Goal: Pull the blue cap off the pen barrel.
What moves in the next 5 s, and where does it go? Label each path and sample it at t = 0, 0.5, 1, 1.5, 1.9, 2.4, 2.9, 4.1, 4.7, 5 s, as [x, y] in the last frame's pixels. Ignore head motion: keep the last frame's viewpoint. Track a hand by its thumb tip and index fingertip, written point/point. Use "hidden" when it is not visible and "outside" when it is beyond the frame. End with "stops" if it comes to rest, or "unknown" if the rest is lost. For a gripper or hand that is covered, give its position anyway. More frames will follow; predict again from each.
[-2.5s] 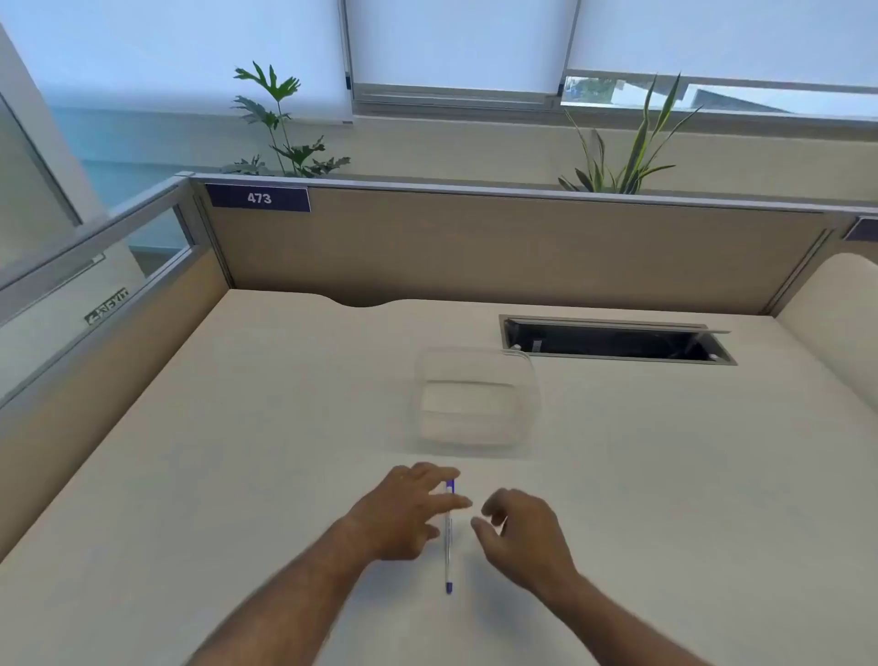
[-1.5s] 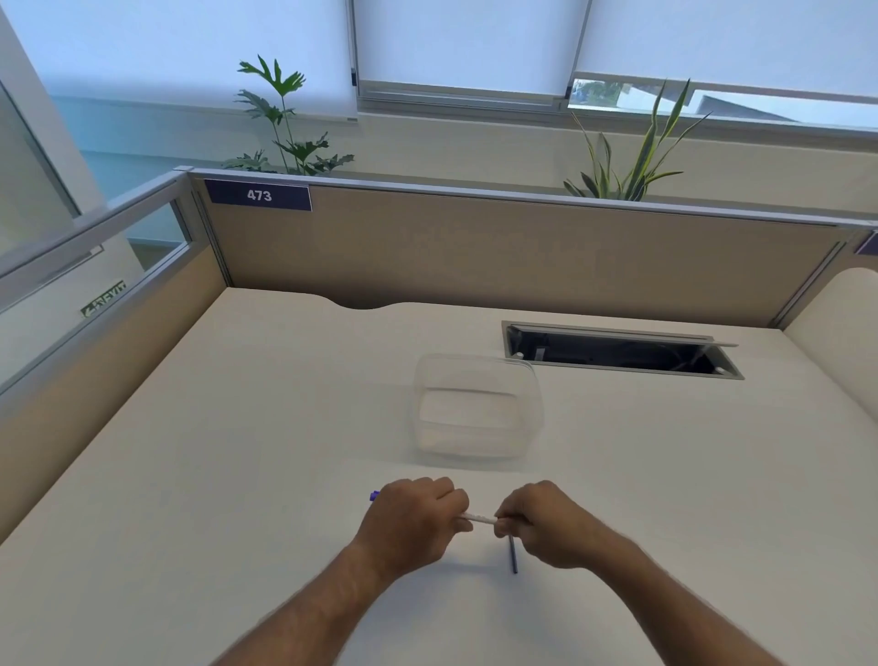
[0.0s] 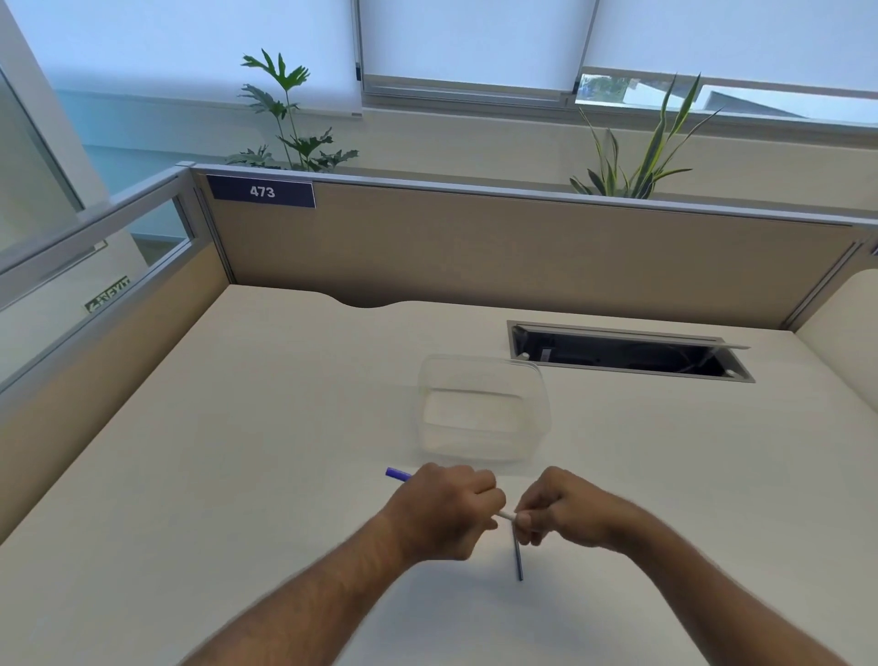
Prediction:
white pen barrel with blue end: [466, 501] [454, 500] [454, 499] [460, 504] [454, 486] [455, 488] [455, 491] [458, 491] stops
left hand: [485, 519]/[476, 512] [480, 488]/[465, 500] [477, 513]/[461, 503] [479, 493]/[467, 514] [481, 500]/[473, 487] [473, 491]/[460, 493] [493, 487]/[476, 490] [477, 492]/[467, 487] [490, 492]/[476, 475] [483, 484]/[461, 485]
right hand: [518, 523]/[518, 541] [522, 495]/[518, 506] [509, 501]/[508, 517] [522, 500]/[516, 510] [508, 497]/[505, 510] [518, 489]/[510, 503] [521, 498]/[514, 506] [514, 483]/[510, 493] [521, 481]/[516, 491] [522, 478]/[519, 488]

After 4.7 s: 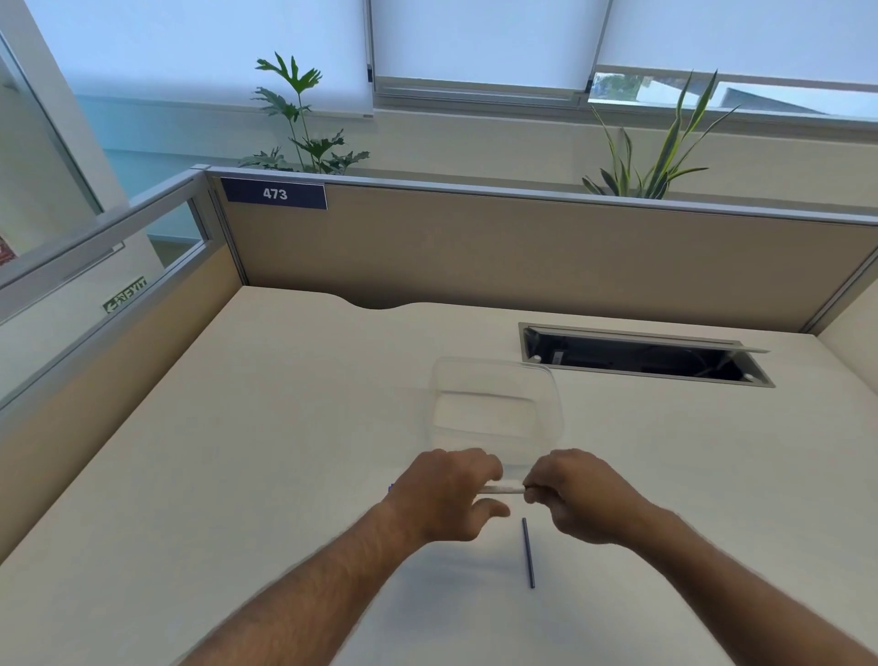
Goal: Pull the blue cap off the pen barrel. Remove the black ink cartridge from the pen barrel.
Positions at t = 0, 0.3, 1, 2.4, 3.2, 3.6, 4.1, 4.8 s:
white pen barrel with blue end: [471, 489] [472, 490] [466, 492] [469, 484] [457, 473] [463, 468] [466, 472] [501, 481]
slim blue pen cap: hidden hidden hidden [537, 480] [553, 466] [566, 523] [640, 528] [640, 528]
left hand: [502, 498]/[488, 481] [495, 490]/[473, 490] [495, 493]/[486, 489] [493, 481]/[481, 483] [477, 467]/[473, 468] [473, 456]/[475, 453] [473, 458]/[474, 454] [488, 501]/[482, 488]
right hand: [534, 487]/[529, 497] [535, 484]/[532, 494] [521, 492]/[523, 493] [541, 492]/[544, 487] [555, 485]/[552, 482] [571, 539]/[571, 542] [548, 522]/[562, 538] [520, 467]/[536, 449]

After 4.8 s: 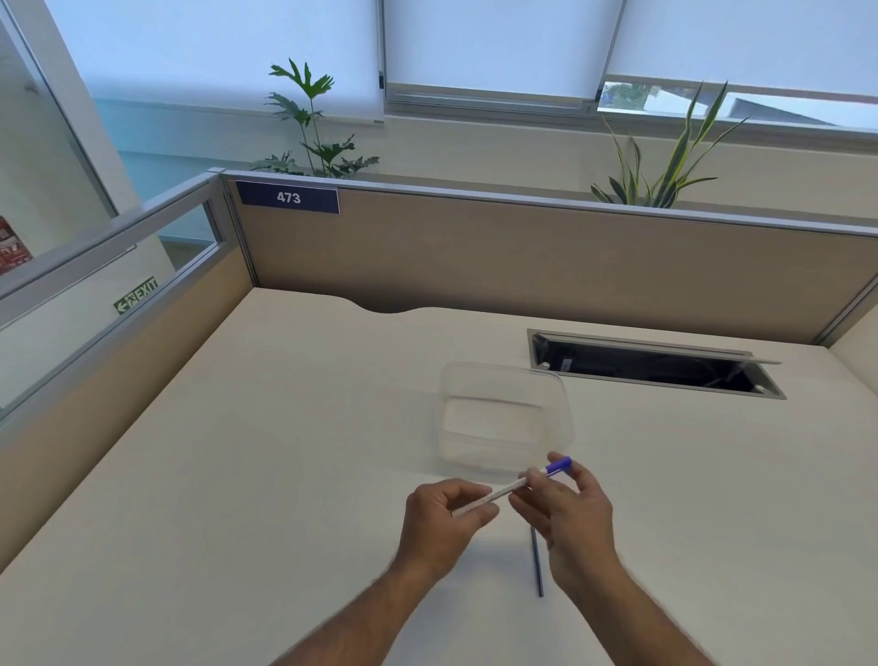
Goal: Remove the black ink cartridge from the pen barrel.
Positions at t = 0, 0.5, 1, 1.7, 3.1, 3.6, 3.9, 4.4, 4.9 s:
white pen barrel with blue end: [512, 488] [508, 497] [501, 509] [508, 532] [507, 488] [502, 507] [502, 491] [511, 469] [503, 499]
left hand: [498, 508]/[492, 495] [435, 525]/[399, 468] [435, 524]/[410, 466] stops
right hand: [531, 474]/[547, 456] [507, 498]/[512, 454] [500, 508]/[501, 461] [515, 531]/[505, 502] [501, 501]/[515, 455] [498, 514]/[507, 468] [501, 498]/[511, 453] [510, 476]/[528, 441] [502, 500]/[513, 462]

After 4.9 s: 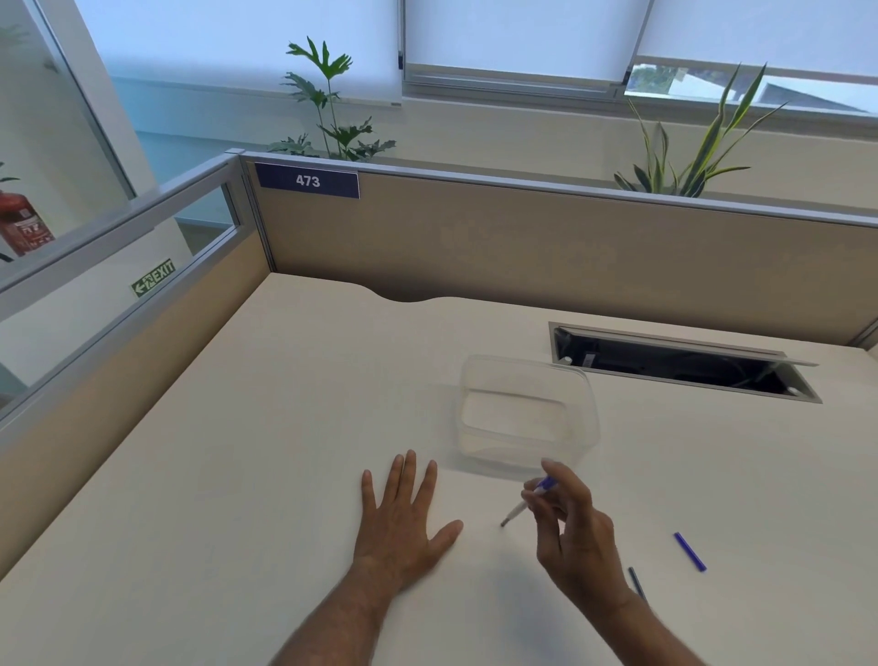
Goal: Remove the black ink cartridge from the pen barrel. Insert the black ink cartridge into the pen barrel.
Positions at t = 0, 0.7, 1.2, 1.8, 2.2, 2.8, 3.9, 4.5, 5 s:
white pen barrel with blue end: [530, 500] [527, 491] [536, 481] [551, 491] [533, 483] [503, 450] [480, 480] [491, 501] [506, 517]
black ink cartridge: [641, 590] [641, 590] [641, 590] [641, 590] [641, 590] [641, 590] [641, 590] [563, 626] [564, 559]
black ink cartridge: [505, 523] [502, 516] [501, 510] [545, 506] [540, 485] [554, 398] [532, 452] stops
left hand: [455, 519]/[428, 459] [507, 533]/[492, 495] [507, 512]/[501, 506] [551, 502]/[559, 500] [552, 488]/[553, 491] [502, 472]/[518, 449] [506, 471]/[500, 463] [512, 495]/[507, 491] [527, 507]/[521, 501]
right hand: [528, 501]/[542, 462] [528, 494]/[541, 451] [536, 481]/[560, 437] [548, 472]/[566, 425] [536, 470]/[532, 477] [556, 406]/[547, 395] [543, 558]/[569, 567] [554, 611]/[566, 611] [564, 542]/[565, 517]

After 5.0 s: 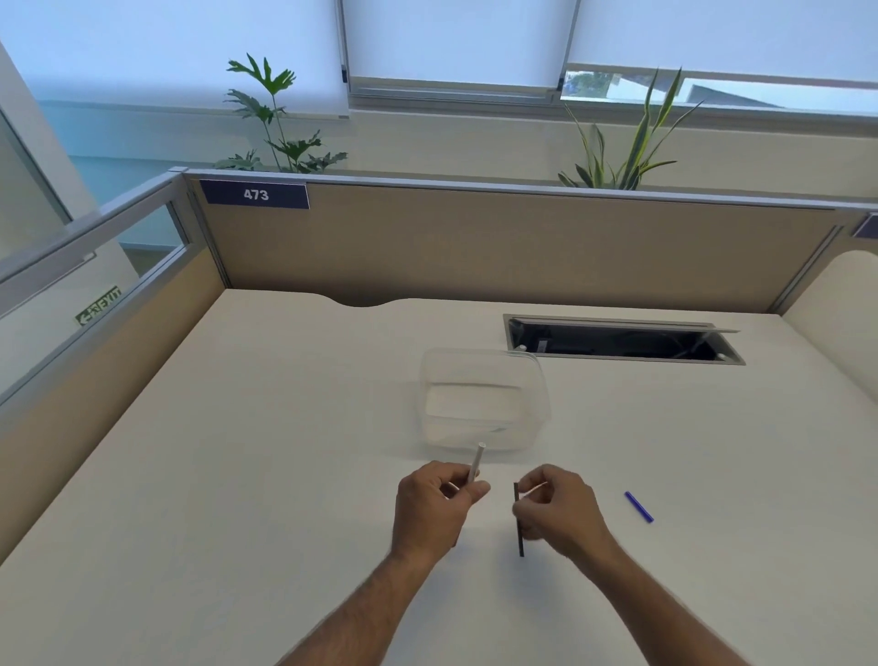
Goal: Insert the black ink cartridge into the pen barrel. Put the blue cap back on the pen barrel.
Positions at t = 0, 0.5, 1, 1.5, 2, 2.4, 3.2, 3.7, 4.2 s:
white pen barrel with blue end: [468, 493] [489, 501] [488, 496] [488, 491] [476, 485] [474, 482] [471, 485] [460, 483] [471, 487]
slim blue pen cap: [639, 507] [639, 507] [639, 507] [639, 507] [639, 507] [636, 502] [554, 470] [531, 470] hidden
black ink cartridge: [519, 519] [541, 411] [523, 417] [506, 435] hidden hidden hidden hidden hidden
left hand: [487, 481]/[481, 476] [510, 487]/[499, 475] [510, 485]/[498, 471] [511, 480]/[499, 465] [496, 476]/[492, 463] [488, 473]/[490, 457] [485, 477]/[493, 467] [484, 474]/[491, 464] [495, 483]/[503, 471]
right hand: [523, 509]/[523, 487] [539, 411]/[572, 376] [527, 417]/[554, 384] [514, 433]/[535, 399] [541, 465]/[547, 447] [619, 502]/[631, 500] [558, 479]/[553, 469] [535, 481]/[528, 468] [524, 491]/[522, 466]

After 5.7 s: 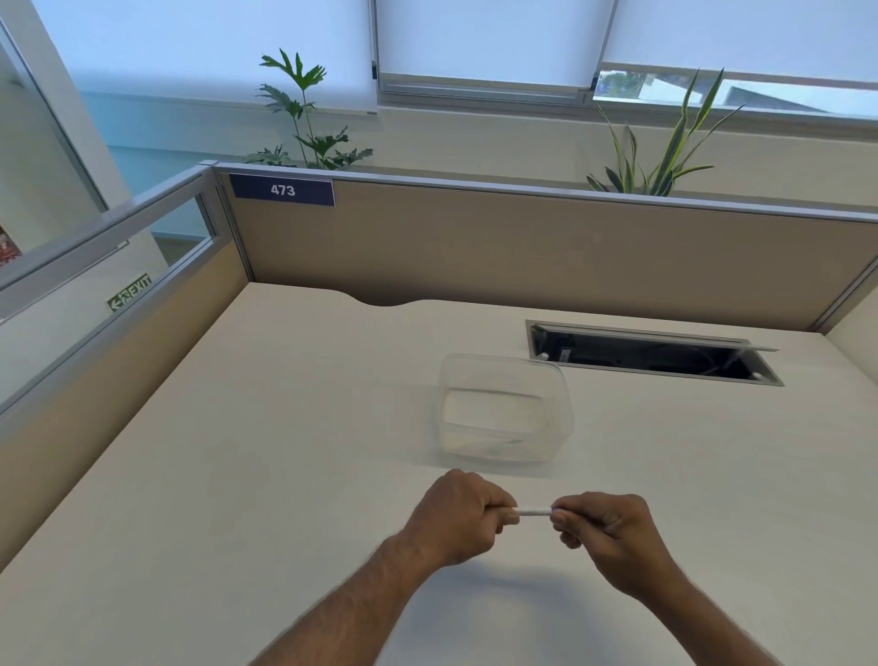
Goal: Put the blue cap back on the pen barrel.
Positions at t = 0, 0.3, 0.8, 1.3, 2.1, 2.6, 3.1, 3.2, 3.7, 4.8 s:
white pen barrel with blue end: [491, 512] [487, 504] [487, 507] [482, 508] [489, 530] [480, 502] [495, 526] [494, 518] [492, 501] [493, 504]
left hand: [512, 508]/[514, 515] [517, 509]/[520, 500] [524, 516]/[516, 510] [515, 513]/[519, 507] [519, 519]/[511, 561] [517, 502]/[498, 515] [522, 519]/[512, 547] [518, 511]/[511, 535] [514, 496]/[508, 515] [519, 494]/[505, 524]
right hand: [558, 515]/[550, 518] [558, 517]/[551, 526] [558, 514]/[552, 521] [551, 519]/[546, 530] [553, 513]/[552, 516] [547, 493]/[551, 533] [561, 513]/[571, 545] [556, 512]/[572, 560] [551, 512]/[549, 519] [551, 506]/[552, 498]

